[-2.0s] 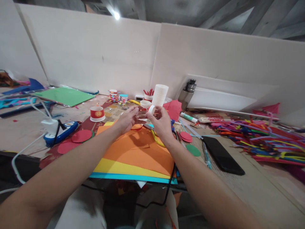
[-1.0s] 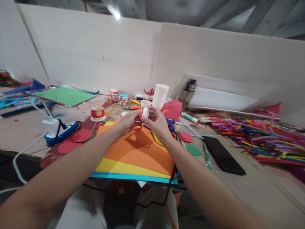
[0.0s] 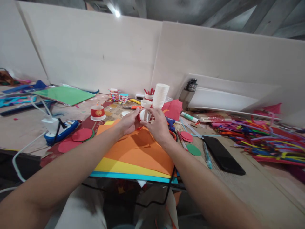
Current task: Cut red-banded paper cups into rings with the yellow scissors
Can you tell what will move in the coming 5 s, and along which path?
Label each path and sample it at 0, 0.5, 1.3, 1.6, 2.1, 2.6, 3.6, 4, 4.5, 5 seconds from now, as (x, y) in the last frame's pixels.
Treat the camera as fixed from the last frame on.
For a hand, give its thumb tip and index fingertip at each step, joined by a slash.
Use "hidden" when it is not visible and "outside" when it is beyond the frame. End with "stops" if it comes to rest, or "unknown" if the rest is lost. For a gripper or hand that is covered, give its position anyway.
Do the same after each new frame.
white paper cup base: (145, 116) (146, 116) (146, 117) (146, 113) (134, 130) (138, 137) (142, 137) stops
red-banded paper cup ring: (142, 116) (143, 116) (143, 117) (139, 113) (134, 110) (130, 108) (147, 119) (146, 121) (132, 109) (131, 107)
left hand: (141, 105)/(149, 110) (143, 108)/(150, 109) (143, 109)/(150, 110) (139, 104)/(145, 106) (131, 103)/(136, 106) (127, 100)/(131, 103) (146, 113)/(151, 112) (149, 120)/(147, 119) (137, 107)/(133, 108) (135, 106)/(131, 106)
right hand: (141, 121)/(144, 109) (143, 122)/(145, 111) (142, 121)/(145, 111) (142, 115)/(145, 111) (141, 121)/(143, 121) (137, 145)/(133, 136) (151, 117)/(150, 119) (148, 121)/(148, 126) (162, 124)/(163, 124) (160, 135)/(159, 127)

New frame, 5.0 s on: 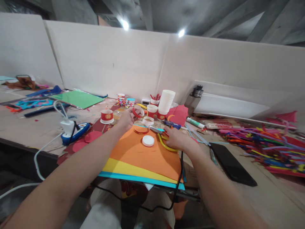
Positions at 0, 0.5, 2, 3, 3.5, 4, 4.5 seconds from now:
yellow-handled scissors: (163, 139) (165, 123) (157, 128) stops
right hand: (165, 140)/(164, 132) (169, 130)/(165, 120) (155, 131)/(153, 123) stops

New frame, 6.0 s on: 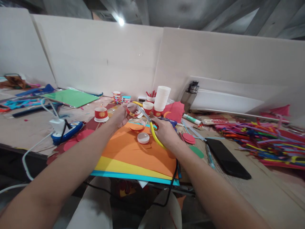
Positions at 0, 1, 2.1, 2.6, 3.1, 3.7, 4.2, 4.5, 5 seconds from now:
left hand: (137, 107)/(137, 108) (138, 109)/(136, 110) (142, 113)/(139, 113) (140, 109)/(137, 111) (139, 108)/(134, 105) (139, 109)/(135, 109) (140, 107)/(135, 107) (141, 109)/(136, 110) (140, 109)/(137, 113)

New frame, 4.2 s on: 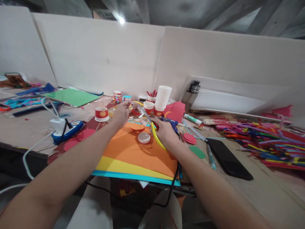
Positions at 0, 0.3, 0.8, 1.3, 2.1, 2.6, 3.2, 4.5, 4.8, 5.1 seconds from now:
left hand: (141, 107)/(136, 107) (142, 109)/(137, 110) (141, 109)/(137, 113) (140, 109)/(137, 110) (139, 109)/(137, 109) (141, 111)/(140, 112) (140, 110)/(138, 110) (143, 113)/(140, 113) stops

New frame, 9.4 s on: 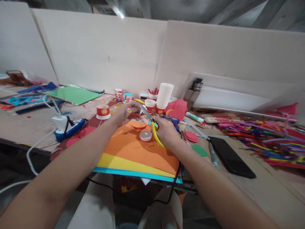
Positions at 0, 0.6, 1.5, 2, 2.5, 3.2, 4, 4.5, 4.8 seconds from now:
white paper cup base: (145, 135) (145, 135) (145, 135) (145, 135) (145, 135) (145, 135) (145, 135) (150, 130) (155, 119)
red-banded paper cup ring: (134, 109) (136, 108) (140, 111) (136, 108) (154, 117) (154, 116) (147, 116) (146, 115) (148, 118)
yellow-handled scissors: (153, 123) (156, 122) (166, 115) (163, 129) hidden hidden hidden hidden hidden
left hand: (143, 108)/(139, 110) (143, 107)/(138, 110) (149, 114)/(145, 112) (142, 110)/(136, 107) (147, 121)/(152, 121) (151, 114)/(148, 115) (146, 111)/(144, 112) (144, 112)/(144, 111) (149, 115)/(148, 113)
right hand: (154, 126)/(150, 120) (153, 123)/(151, 122) (156, 116)/(160, 111) (165, 129)/(164, 126) (150, 123)/(155, 111) (152, 121)/(154, 112) (150, 124)/(151, 119) (148, 134)/(146, 125) (152, 123)/(155, 113)

